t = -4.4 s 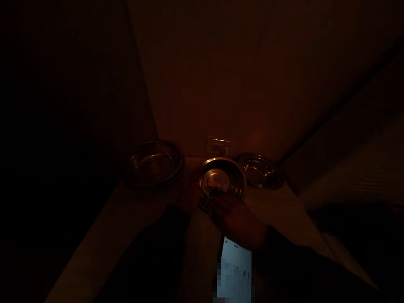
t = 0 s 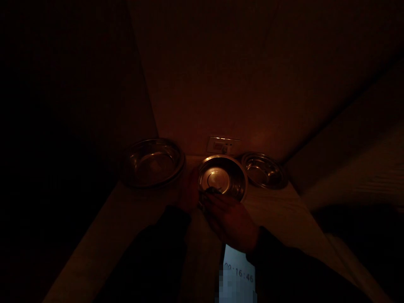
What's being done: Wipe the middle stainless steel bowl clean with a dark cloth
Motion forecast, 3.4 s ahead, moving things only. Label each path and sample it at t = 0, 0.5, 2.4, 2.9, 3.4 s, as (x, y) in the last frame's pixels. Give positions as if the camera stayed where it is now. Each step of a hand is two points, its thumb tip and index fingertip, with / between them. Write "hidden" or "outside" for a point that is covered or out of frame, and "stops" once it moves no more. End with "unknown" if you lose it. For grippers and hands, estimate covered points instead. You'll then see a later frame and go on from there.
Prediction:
dark cloth: (208, 196) (212, 194) (224, 197) (226, 185) (212, 197)
right hand: (209, 215)/(199, 201) (212, 213)/(201, 199) (224, 215)/(216, 207) (228, 212)/(220, 202) (218, 215)/(206, 202)

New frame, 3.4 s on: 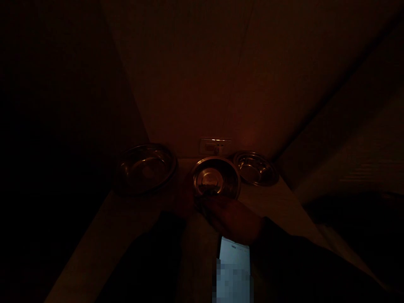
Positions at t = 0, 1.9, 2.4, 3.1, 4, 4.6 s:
dark cloth: (205, 199) (206, 202) (206, 203) (203, 201) (203, 191) (215, 199)
right hand: (211, 216)/(200, 205) (209, 220)/(201, 201) (214, 218)/(203, 205) (211, 218)/(202, 205) (205, 211)/(198, 199) (215, 214)/(209, 209)

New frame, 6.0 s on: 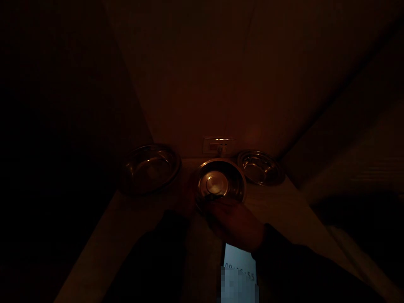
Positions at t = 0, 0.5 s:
right hand: (213, 220)/(202, 211) (205, 213)/(198, 197)

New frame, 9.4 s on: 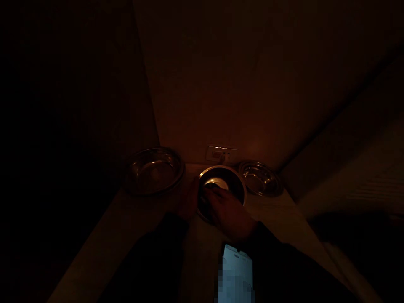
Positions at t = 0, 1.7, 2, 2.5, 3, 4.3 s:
dark cloth: (208, 194) (211, 198) (211, 193) (210, 200) (219, 192) (214, 203)
right hand: (211, 207)/(203, 193) (214, 208)/(206, 198) (215, 202)/(208, 192) (212, 209)/(205, 199) (223, 199)/(219, 196) (218, 216)/(211, 207)

